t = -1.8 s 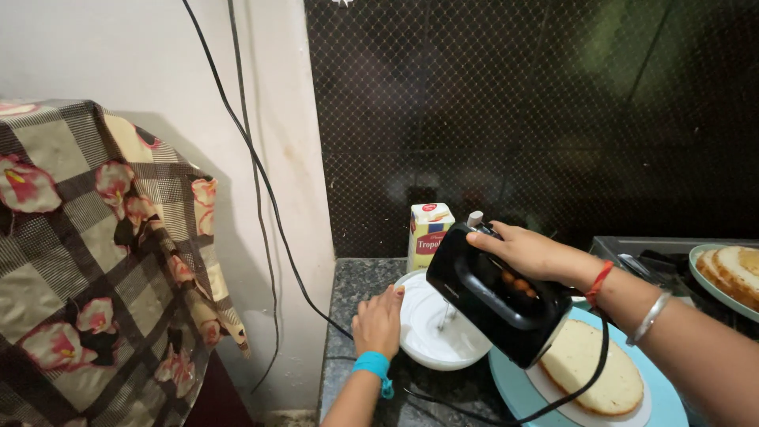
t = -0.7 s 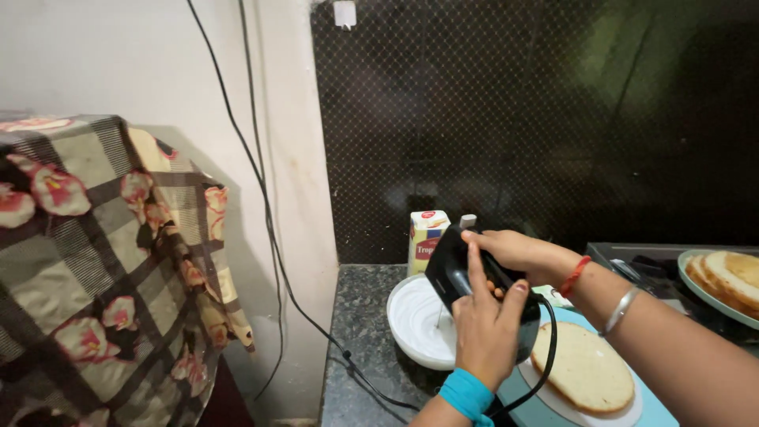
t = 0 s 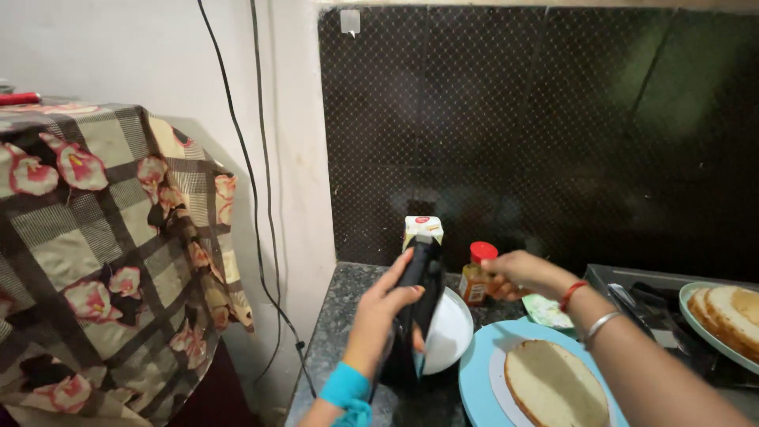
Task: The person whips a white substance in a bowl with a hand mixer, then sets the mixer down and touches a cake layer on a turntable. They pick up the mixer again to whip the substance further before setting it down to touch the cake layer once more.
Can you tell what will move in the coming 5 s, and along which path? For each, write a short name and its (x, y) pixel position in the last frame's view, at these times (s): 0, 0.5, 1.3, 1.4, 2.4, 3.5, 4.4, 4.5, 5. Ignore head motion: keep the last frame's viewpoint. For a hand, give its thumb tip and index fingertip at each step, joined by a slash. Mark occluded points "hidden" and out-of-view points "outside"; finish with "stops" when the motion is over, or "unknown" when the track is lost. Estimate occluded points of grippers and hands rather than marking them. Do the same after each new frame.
black electric hand mixer: (417, 306) (446, 297) (431, 290) (441, 297) (421, 274) (460, 303) (406, 291) (402, 283) (419, 258)
left hand: (414, 293)/(415, 253) (453, 279)/(449, 241) (433, 263)/(434, 232) (443, 273)/(446, 241) (414, 253)/(414, 219) (458, 277)/(458, 239) (397, 261)/(397, 227) (394, 254)/(394, 221) (413, 226)/(412, 198)
right hand: (483, 264)/(485, 281) (496, 355)/(509, 344) (492, 353)/(506, 343) (493, 352)/(510, 344) (495, 351)/(509, 343) (493, 352)/(511, 347) (492, 350)/(505, 339) (492, 350)/(504, 338) (493, 351)/(499, 327)

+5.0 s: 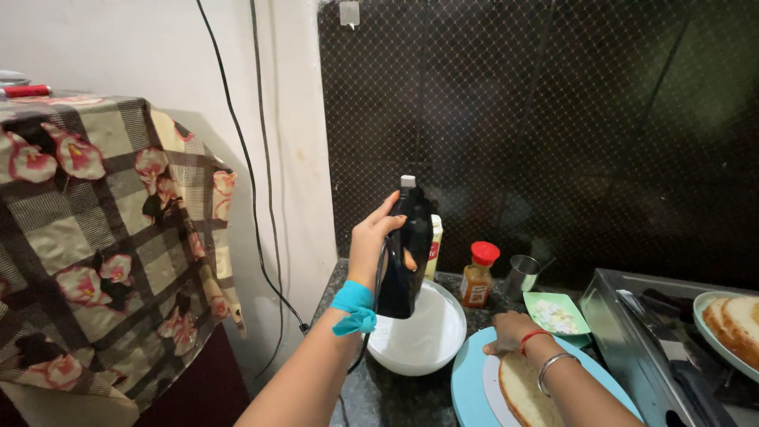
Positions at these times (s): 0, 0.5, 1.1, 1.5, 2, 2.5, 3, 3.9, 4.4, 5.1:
black electric hand mixer: (404, 249) (432, 267) (415, 299) (392, 300) (401, 279) (422, 287) (417, 308) (415, 286) (413, 305) (439, 288)
left hand: (399, 217)/(401, 191) (431, 240)/(435, 207) (408, 274)/(412, 238) (383, 273)/(390, 239) (397, 253)/(400, 223) (424, 259)/(426, 228) (415, 284)/(420, 249) (415, 257)/(419, 228) (409, 280)/(419, 249) (443, 268)/(442, 237)
right hand: (487, 353)/(496, 329) (486, 351)/(496, 328) (484, 352)/(492, 325) (483, 353)/(492, 327) (483, 353)/(491, 325) (484, 352)/(492, 325) (482, 355)/(490, 328) (481, 356)/(489, 327) (481, 359)/(488, 328) (464, 234)/(456, 265)

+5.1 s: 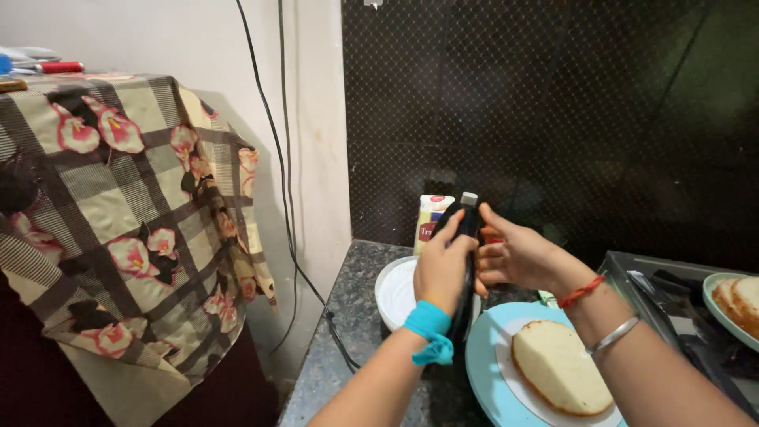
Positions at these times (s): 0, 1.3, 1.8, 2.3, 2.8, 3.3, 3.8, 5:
black electric hand mixer: (463, 263) (463, 263) (465, 270) (489, 286) (477, 285) (458, 277) (476, 286) (474, 263)
left hand: (471, 242)/(469, 213) (377, 278)/(381, 274) (378, 277)/(383, 275) (376, 277)/(382, 271) (377, 276)/(382, 271) (375, 275)/(381, 271) (374, 280)/(383, 268) (377, 279)/(383, 275)
right hand: (487, 213)/(477, 243) (451, 221)/(462, 246) (453, 224)/(469, 253) (469, 245)/(481, 270) (462, 242)/(479, 271) (444, 235)/(459, 258) (462, 245)/(476, 273) (457, 218)/(471, 244)

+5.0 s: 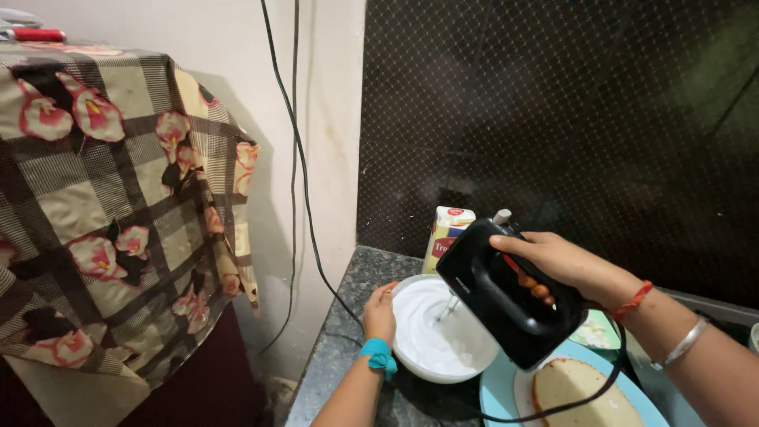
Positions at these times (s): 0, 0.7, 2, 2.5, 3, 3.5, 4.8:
black electric hand mixer: (510, 292) (482, 285) (471, 269) (518, 295) (485, 281) (489, 290) (480, 285)
right hand: (495, 238)/(507, 268) (457, 232)/(465, 254) (450, 219)/(462, 246) (492, 238)/(514, 249) (467, 227)/(469, 220) (468, 239)/(470, 228) (460, 234)/(465, 224)

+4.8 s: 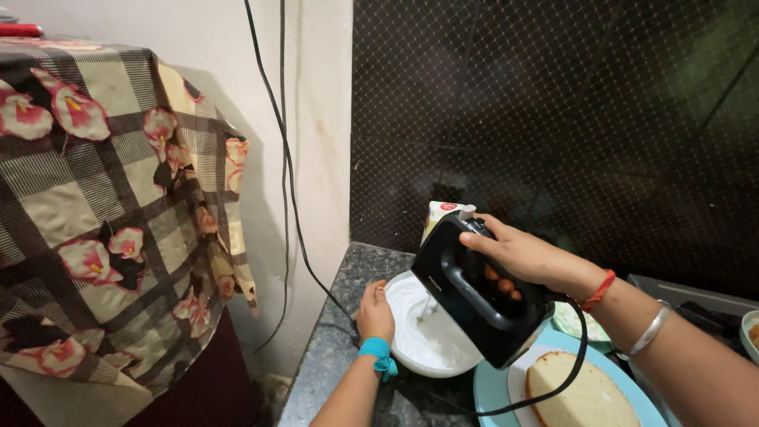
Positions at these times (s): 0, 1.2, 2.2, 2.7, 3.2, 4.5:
black electric hand mixer: (482, 288) (516, 317) (489, 297) (481, 273) (480, 283) (477, 265)
right hand: (460, 237)/(464, 225) (499, 262)/(502, 248) (475, 244)/(474, 228) (466, 220)/(468, 209) (464, 229)/(451, 223) (457, 210)/(456, 206)

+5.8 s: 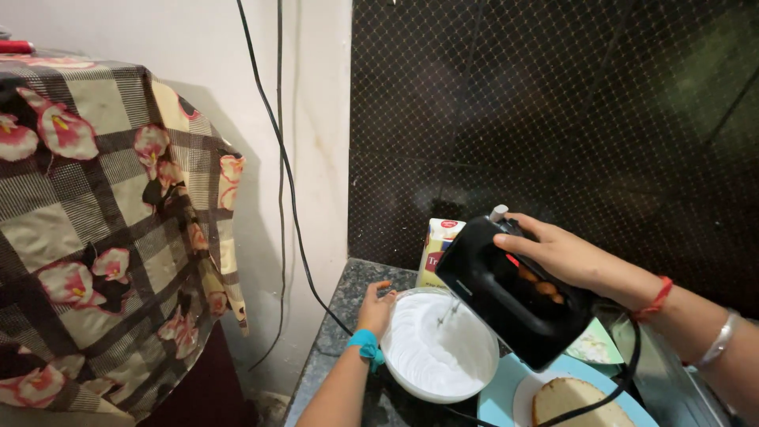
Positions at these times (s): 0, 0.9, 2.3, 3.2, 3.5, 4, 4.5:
black electric hand mixer: (514, 292) (521, 332) (513, 329) (499, 312) (495, 311) (504, 322) (525, 340)
right hand: (495, 236)/(492, 226) (503, 273)/(499, 265) (493, 270)/(490, 263) (477, 255)/(480, 251) (476, 257)/(475, 250) (487, 266)/(486, 259) (507, 281)/(502, 267)

